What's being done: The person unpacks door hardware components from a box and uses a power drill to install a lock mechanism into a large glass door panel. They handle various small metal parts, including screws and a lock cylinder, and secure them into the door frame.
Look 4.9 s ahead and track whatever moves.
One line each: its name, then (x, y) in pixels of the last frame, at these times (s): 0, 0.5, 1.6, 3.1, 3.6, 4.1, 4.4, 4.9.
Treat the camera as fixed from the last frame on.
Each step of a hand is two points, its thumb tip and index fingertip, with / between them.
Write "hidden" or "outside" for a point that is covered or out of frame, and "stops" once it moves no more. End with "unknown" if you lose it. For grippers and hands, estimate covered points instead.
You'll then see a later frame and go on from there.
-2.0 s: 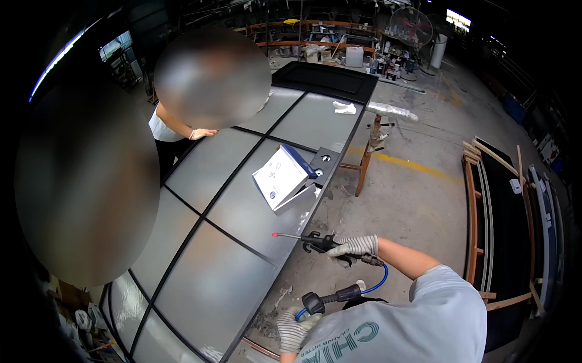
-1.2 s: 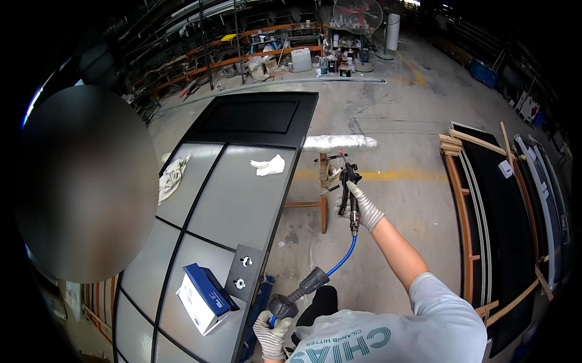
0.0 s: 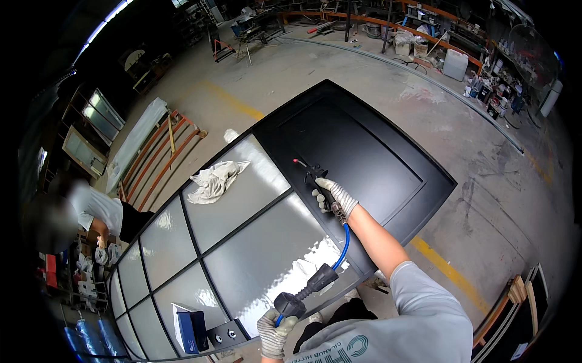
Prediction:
black air blow gun: (318, 179) (355, 141) (303, 155) outside outside outside outside outside
blue air hose with black stopper: (289, 305) (303, 273) (324, 300) outside outside outside outside hidden
left hand: (293, 318)/(285, 322) (312, 287)/(305, 287) (330, 310)/(329, 310) outside outside unknown
right hand: (318, 178)/(317, 192) (349, 139)/(344, 147) (305, 160)/(300, 170) outside outside outside outside unknown

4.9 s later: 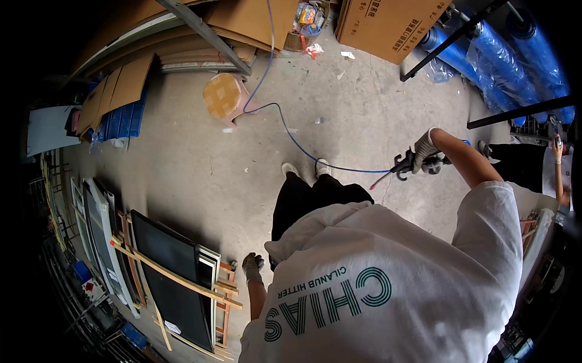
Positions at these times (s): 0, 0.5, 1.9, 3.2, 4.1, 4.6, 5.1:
black air blow gun: (406, 163) (360, 101) (345, 32) outside hidden hidden hidden
blue air hose with black stopper: (433, 165) hidden (320, 56) (244, 33) outside hidden hidden
left hand: (250, 252)/(253, 252) (247, 226)/(250, 227) (267, 36)/(248, 21) (181, 112)/(188, 109) (227, 82)/(228, 81) unknown
right hand: (414, 173)/(423, 170) (372, 105)/(381, 104) (332, 25)/(337, 24) outside (287, 98)/(290, 91) (387, 224)/(389, 225) (357, 288)/(352, 289)

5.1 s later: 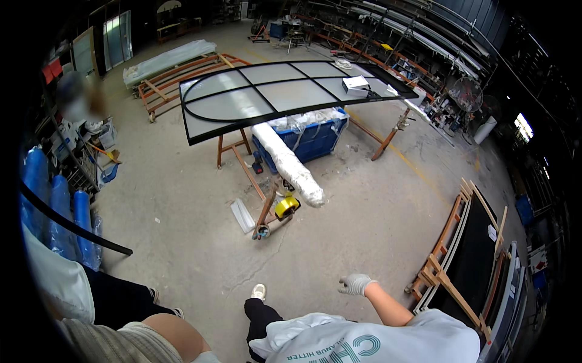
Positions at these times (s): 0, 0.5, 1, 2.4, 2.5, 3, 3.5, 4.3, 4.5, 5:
cardboard lock box with hinged lid: (356, 86) (356, 86) (356, 86) (350, 93) (344, 101) (348, 95) stops
right hand: (340, 290)/(343, 283) (359, 297)/(362, 299) (393, 264)/(391, 269) (385, 104)/(383, 106) (382, 99)/(380, 100) (364, 92)/(360, 88) (359, 93)/(357, 88) (358, 93)/(357, 93) (359, 93)/(358, 94) (374, 80)/(374, 82)

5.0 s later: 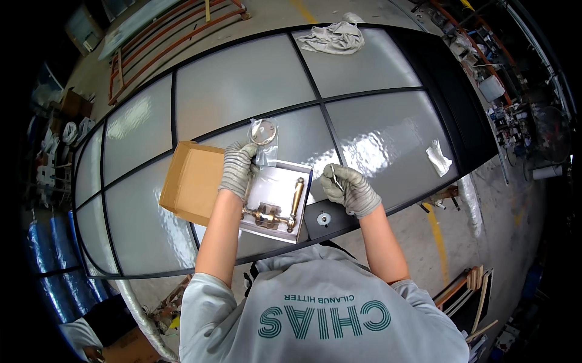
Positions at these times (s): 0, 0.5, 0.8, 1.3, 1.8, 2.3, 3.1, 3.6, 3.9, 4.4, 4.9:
cardboard lock box with hinged lid: (252, 194) (252, 194) (245, 194) (227, 192) (200, 197) (200, 197) (200, 197) (200, 197) (206, 195) (207, 197) (221, 195)
metal lever handle lockset: (269, 216) (269, 216) (269, 216) (269, 216) (235, 218) (185, 226) (202, 179) (221, 151) (212, 156) stops
small plastic bag with metal rings: (263, 136) (281, 137) stops
white cardboard box insert: (276, 192) (276, 192) (276, 192) (252, 199) (239, 202) (237, 199) (215, 142) (216, 136) (216, 136) (216, 136) hidden
left hand: (256, 146)/(260, 145) (270, 172)/(259, 152) (293, 239)/(288, 237) (244, 234)/(231, 231) (257, 235)/(227, 210) (171, 222)/(172, 218) (177, 172)/(181, 170) (209, 163)/(196, 157) (218, 214)/(203, 195) (227, 253)/(216, 240) (255, 322)/(260, 314)
right hand: (338, 168)/(332, 178) (336, 184)/(334, 188) (292, 175)/(297, 179) (270, 199)/(279, 193) (245, 207)/(253, 207) (251, 216)/(252, 206) (238, 181)/(244, 165) (266, 218)/(278, 202) (248, 249)/(256, 234) (259, 238)/(262, 235) (271, 327)/(258, 331)

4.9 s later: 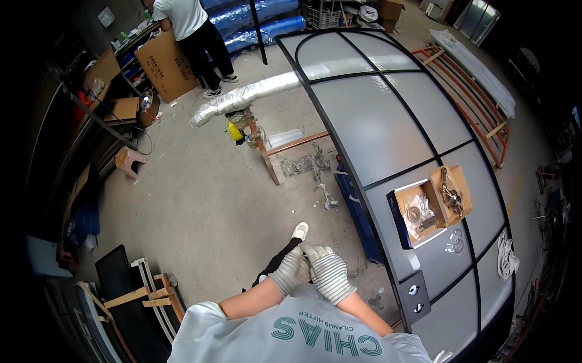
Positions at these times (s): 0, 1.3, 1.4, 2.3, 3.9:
left hand: (307, 242)/(321, 248) (136, 166)/(142, 165) (128, 149)/(134, 150) (147, 125)/(148, 132) (209, 103)/(209, 107)
right hand: (313, 261)/(306, 248) (131, 156)/(134, 157) (131, 147)/(135, 149) (146, 129)/(149, 132) (311, 165)/(310, 170)

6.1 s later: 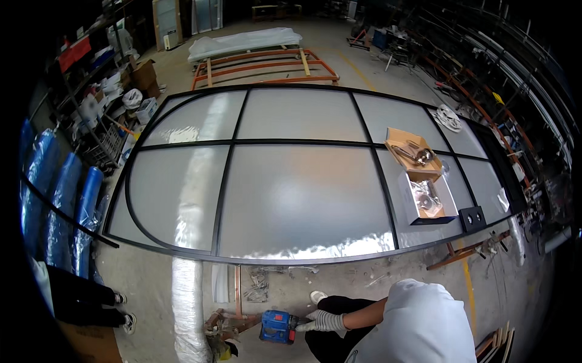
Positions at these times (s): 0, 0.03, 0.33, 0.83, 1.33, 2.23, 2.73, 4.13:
blue cordless drill: (280, 327) (292, 333) (448, 309) (552, 153) (514, 158) (487, 169) (539, 164) (541, 188)
left hand: outside outside (261, 343)/(255, 339) (396, 287)/(395, 291) (429, 251)/(422, 260) (466, 189)/(455, 189) (471, 196)/(459, 200) (470, 189)/(475, 190)
right hand: (298, 329)/(302, 327) (306, 335)/(307, 330) (420, 331)/(416, 323) (531, 214)/(521, 217) (505, 185)/(503, 190) (468, 169)/(464, 176) (520, 172)/(515, 174) (516, 220)/(510, 215)

